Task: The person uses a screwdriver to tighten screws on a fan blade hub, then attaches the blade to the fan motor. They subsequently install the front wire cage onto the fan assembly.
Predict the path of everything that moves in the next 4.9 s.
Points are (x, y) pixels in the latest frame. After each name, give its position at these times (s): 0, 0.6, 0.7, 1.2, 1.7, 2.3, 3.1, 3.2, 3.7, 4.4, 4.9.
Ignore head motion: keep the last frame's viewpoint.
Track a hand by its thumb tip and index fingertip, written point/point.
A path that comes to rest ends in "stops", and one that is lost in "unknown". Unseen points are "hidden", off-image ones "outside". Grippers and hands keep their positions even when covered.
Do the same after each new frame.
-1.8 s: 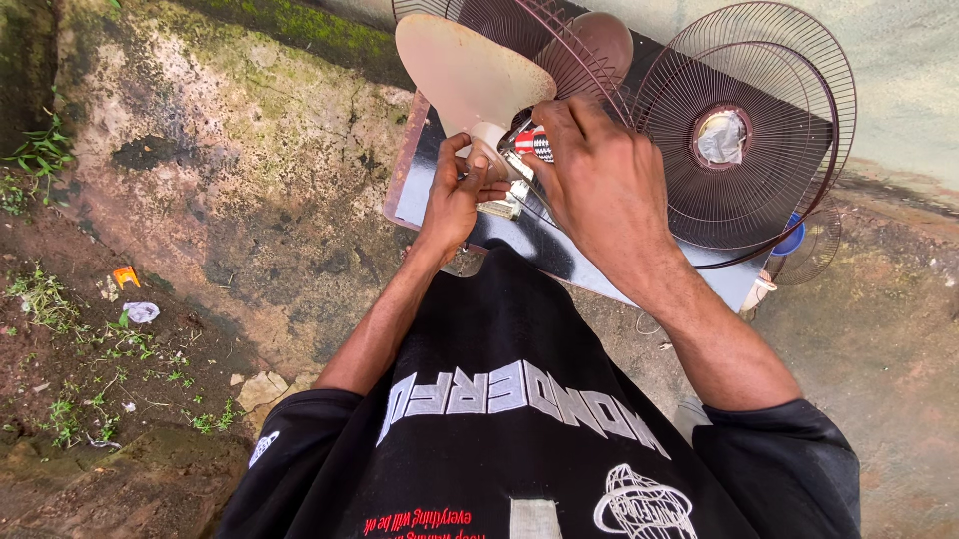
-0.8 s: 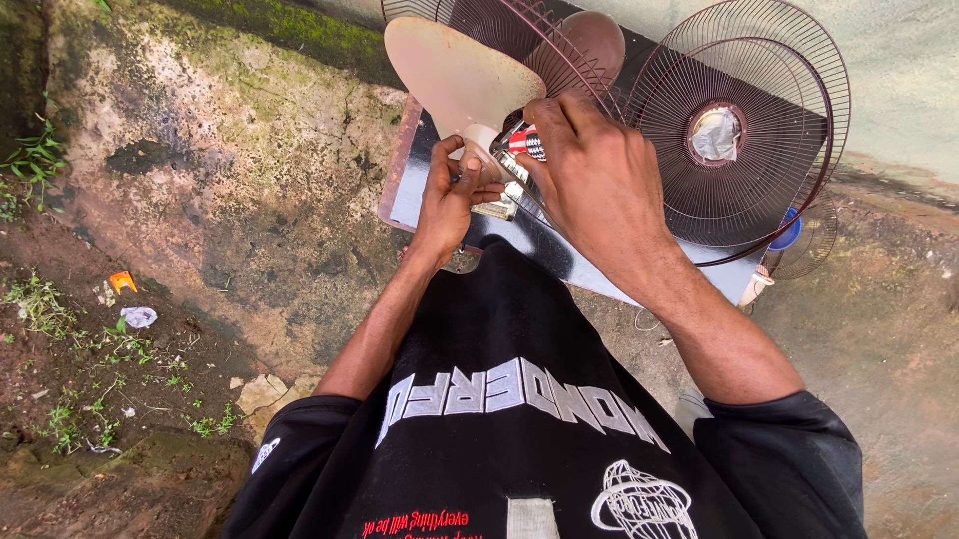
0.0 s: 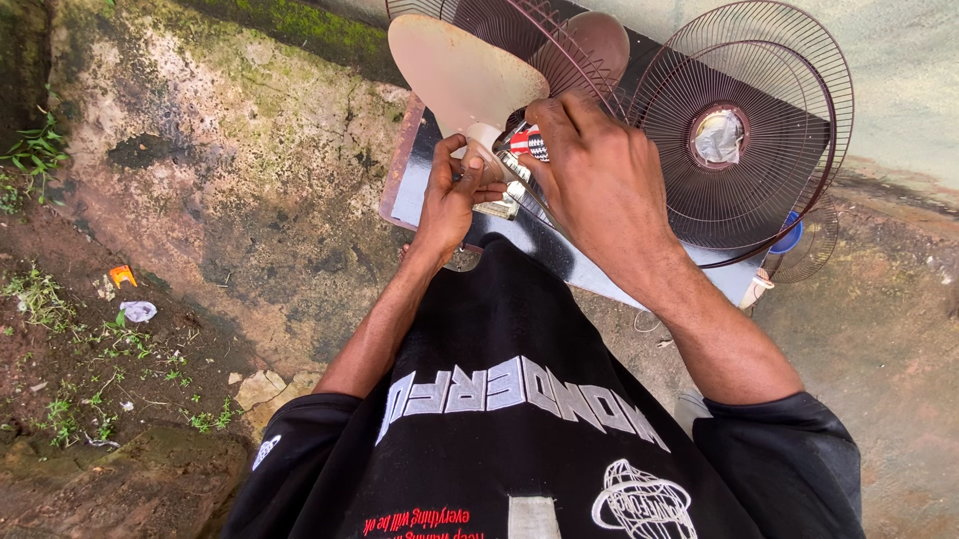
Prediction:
beige three-blade fan propeller: (479, 136) (482, 137) (482, 137) (479, 132) (472, 128) (473, 122) (476, 119) (476, 116) (482, 112) (485, 115) (492, 126)
left hand: (474, 155)/(467, 137) (477, 157)/(469, 138) (477, 158)/(468, 139) (475, 155)/(466, 134) (473, 151)/(466, 133) (472, 145)/(466, 131) (477, 141)/(467, 121) (476, 140)/(467, 120) (484, 137)/(477, 120) stops
right hand: (520, 163)/(536, 115) (513, 161)/(546, 125) (525, 149)/(525, 106) (523, 160)/(515, 107) (523, 157)/(505, 111) (527, 168)/(513, 113) (542, 165)/(513, 118) (544, 164)/(518, 120) (541, 156)/(533, 114) (537, 142)/(544, 110) (534, 143)/(536, 99)

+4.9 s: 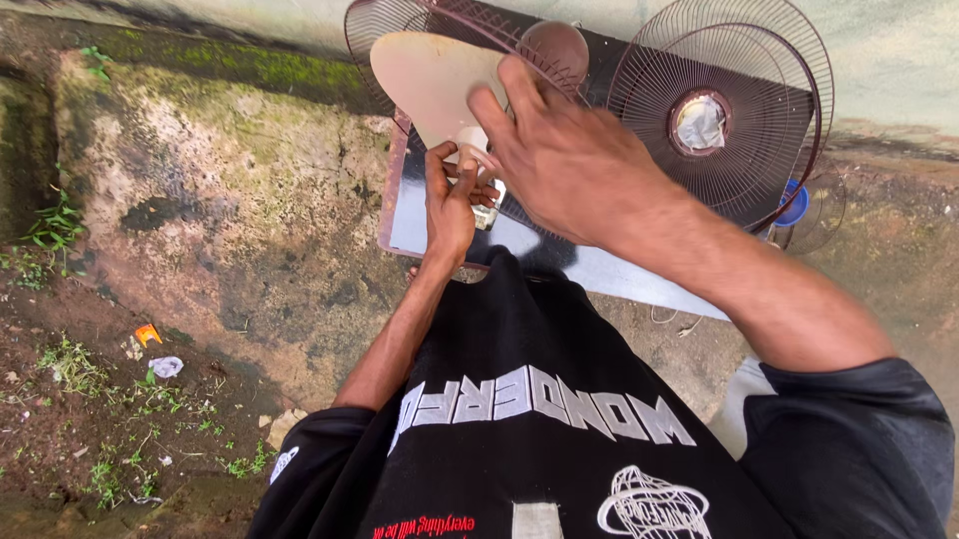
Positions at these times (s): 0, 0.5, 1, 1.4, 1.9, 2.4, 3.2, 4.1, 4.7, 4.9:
red and white flag-pattern screwdriver: hidden hidden hidden hidden hidden hidden (512, 135) (676, 235) (729, 246) (727, 245)
beige three-blade fan propeller: (470, 139) (471, 136) (471, 137) (474, 140) (473, 140) (474, 140) (479, 141) (505, 142) (516, 139) (530, 139)
left hand: (466, 156)/(458, 144) (471, 155)/(462, 141) (470, 159)/(461, 146) (470, 158)/(462, 148) (471, 160)/(457, 147) (470, 160)/(459, 146) (474, 160)/(459, 143) (535, 195)/(511, 135) (478, 171)/(466, 131) (517, 168)/(497, 100)
right hand: (498, 146)/(492, 104) (497, 145)/(505, 91) (516, 149)/(508, 112) (522, 140)/(514, 106) (535, 151)/(518, 109) (541, 150)/(512, 93) (548, 147)/(538, 101) (753, 255)/(751, 208) (814, 265)/(815, 236) (806, 262)/(802, 242)

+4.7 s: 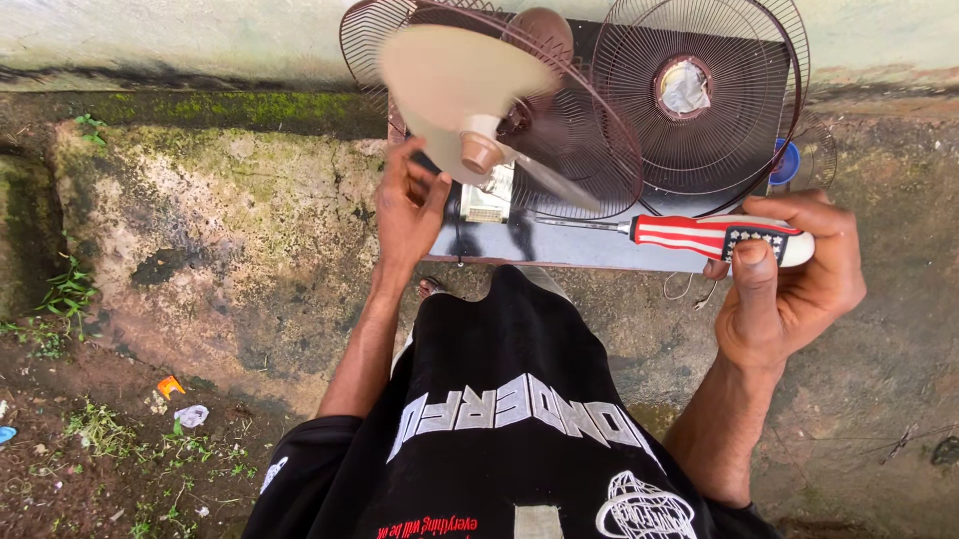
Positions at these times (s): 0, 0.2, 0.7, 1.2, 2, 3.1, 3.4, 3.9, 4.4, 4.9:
red and white flag-pattern screwdriver: (677, 232) (678, 230) (696, 242) (664, 224) (660, 157) (619, 226) (657, 221) (656, 215) (676, 228) (648, 233)
beige three-blade fan propeller: (481, 142) (491, 142) (513, 124) (513, 124) (489, 117) (515, 118) (562, 95) stops
brown fan body with rear cage: (536, 72) (536, 72) (536, 72) (536, 72) (521, 26) (537, 31) stops
left hand: (445, 181)/(426, 143) (480, 173)/(447, 110) (497, 173)/(465, 139) (535, 202)/(552, 171) (501, 189)/(472, 137) (574, 199)/(581, 122) (582, 202)/(584, 194) (609, 200)/(614, 179) (686, 257)/(702, 225) (716, 246)/(727, 204)
right hand: (756, 243)/(762, 211) (753, 239)/(754, 217) (765, 244)/(772, 222) (694, 182)/(698, 180) (639, 125)/(645, 126) (606, 202)/(614, 192) (640, 191)/(653, 191) (641, 182)/(649, 187) (667, 195)/(670, 201) (672, 187)/(673, 199)

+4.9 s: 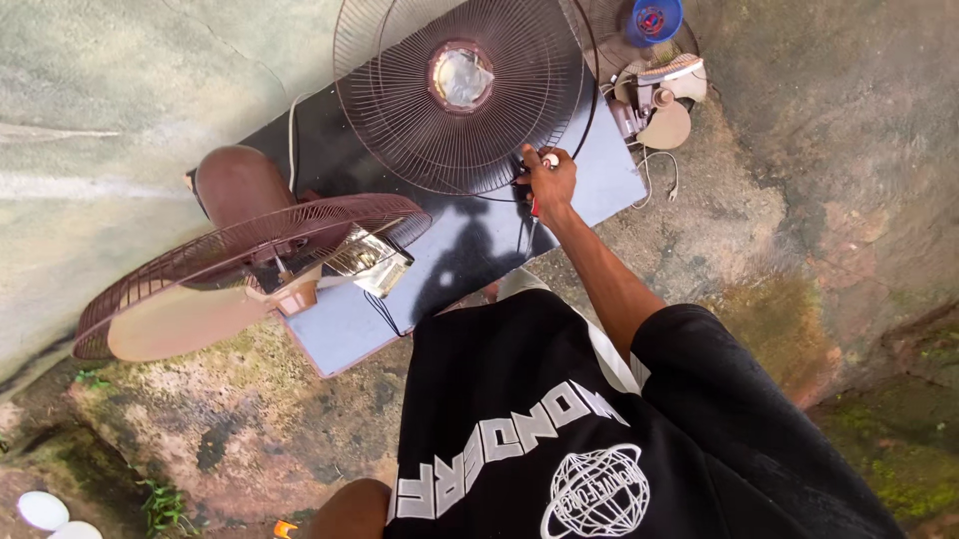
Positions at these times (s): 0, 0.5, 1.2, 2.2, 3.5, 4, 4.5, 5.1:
red and white flag-pattern screwdriver: (539, 195) (544, 203) (567, 201) (468, 131) (430, 154) stops
front wire fan cage with center emblem: (460, 76) (461, 74) (436, 56) outside (227, 145) (218, 161) (253, 193) (333, 295)
dark fan cage rim ring: (487, 87) (468, 77) (512, 62) (486, 45) (481, 78) (484, 73) (578, 170) (542, 155)
left hand: (452, 359)/(438, 318) (456, 257)/(433, 224) (368, 250)/(340, 182) (239, 536)/(157, 513) (362, 375)/(269, 334) (343, 358)/(244, 319) (353, 419)/(258, 357) (158, 460)/(220, 373)
right hand: (527, 147)/(538, 152) (550, 158)/(544, 147) (628, 158)/(597, 147) (489, 138)/(478, 117) (499, 165)/(494, 157) (529, 105)/(523, 95) (564, 146)/(564, 131) (541, 202)/(567, 184)

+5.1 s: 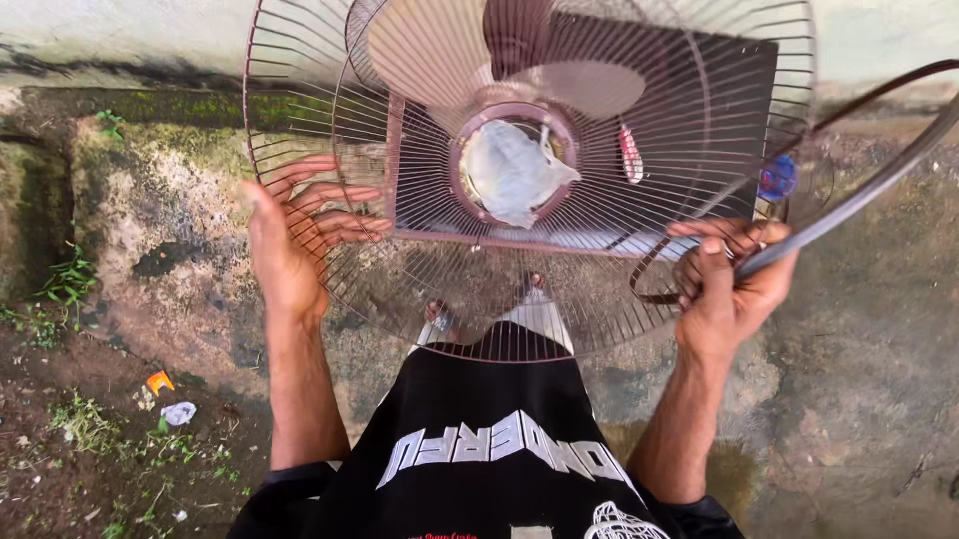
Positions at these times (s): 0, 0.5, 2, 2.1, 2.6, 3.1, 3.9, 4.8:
front wire fan cage with center emblem: (514, 165) (451, 179) (291, 150) (278, 133) (353, 186) (486, 150) (384, 245) (390, 199)
dark fan cage rim ring: (809, 187) (733, 171) (529, 202) (516, 209) (371, 319) (330, 266) (326, 257) (369, 235)
left hand: (243, 175)/(331, 156) (257, 233)/(319, 216) (520, 303)/(529, 271) (493, 272)/(503, 264) (345, 249)/(352, 236) (313, 263)/(273, 215) (336, 298)/(299, 282) (416, 236)/(390, 209)
right hand: (710, 236)/(748, 239) (712, 202)/(743, 181) (523, 170)/(488, 179) (516, 161)/(478, 161) (557, 177)/(514, 203) (639, 189)/(599, 200) (357, 259)/(352, 227) (436, 243)/(431, 238)

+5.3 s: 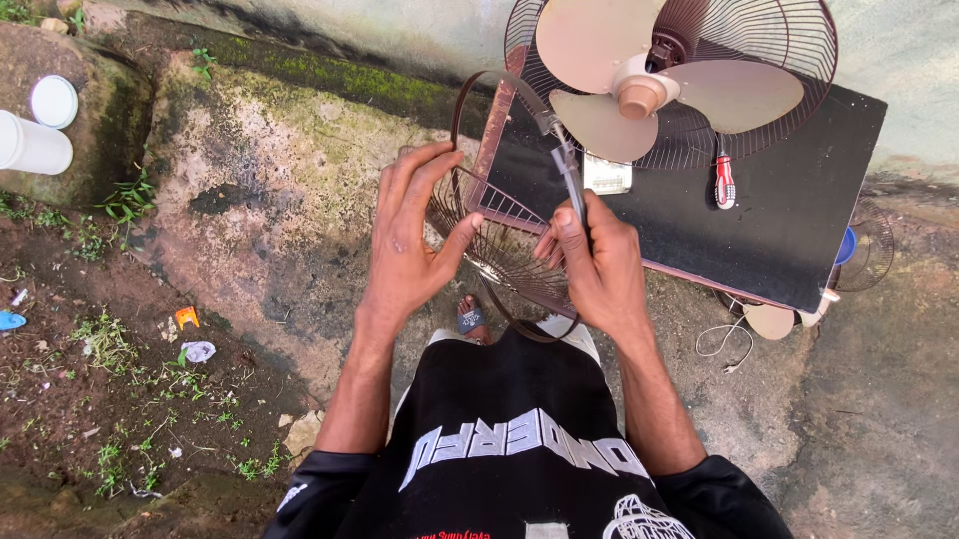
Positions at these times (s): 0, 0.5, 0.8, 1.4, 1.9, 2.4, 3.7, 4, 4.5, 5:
front wire fan cage with center emblem: (498, 258) (520, 253) (538, 242) (558, 259) (574, 274) (596, 280) (545, 244) (560, 242) (596, 197) (598, 186)
dark fan cage rim ring: (520, 207) (531, 214) (550, 206) (567, 229) (580, 243) (603, 248) (545, 190) (578, 178) (630, 139) (634, 130)
left hand: (478, 214)/(455, 156) (494, 212)/(478, 213) (502, 197)/(486, 197) (527, 233)/(505, 211) (534, 249)/(525, 226) (546, 247)/(516, 227) (388, 179)/(379, 177) (413, 164)/(416, 142) (399, 149)/(422, 147) (397, 143)/(417, 133)
right hand: (560, 208)/(551, 225) (603, 228)/(600, 198) (609, 248)/(607, 215) (610, 263)/(638, 271) (625, 275)/(653, 280) (652, 271)/(667, 239) (693, 228)/(696, 243) (758, 207)/(751, 232) (874, 199)/(829, 191) (860, 184)/(814, 219)

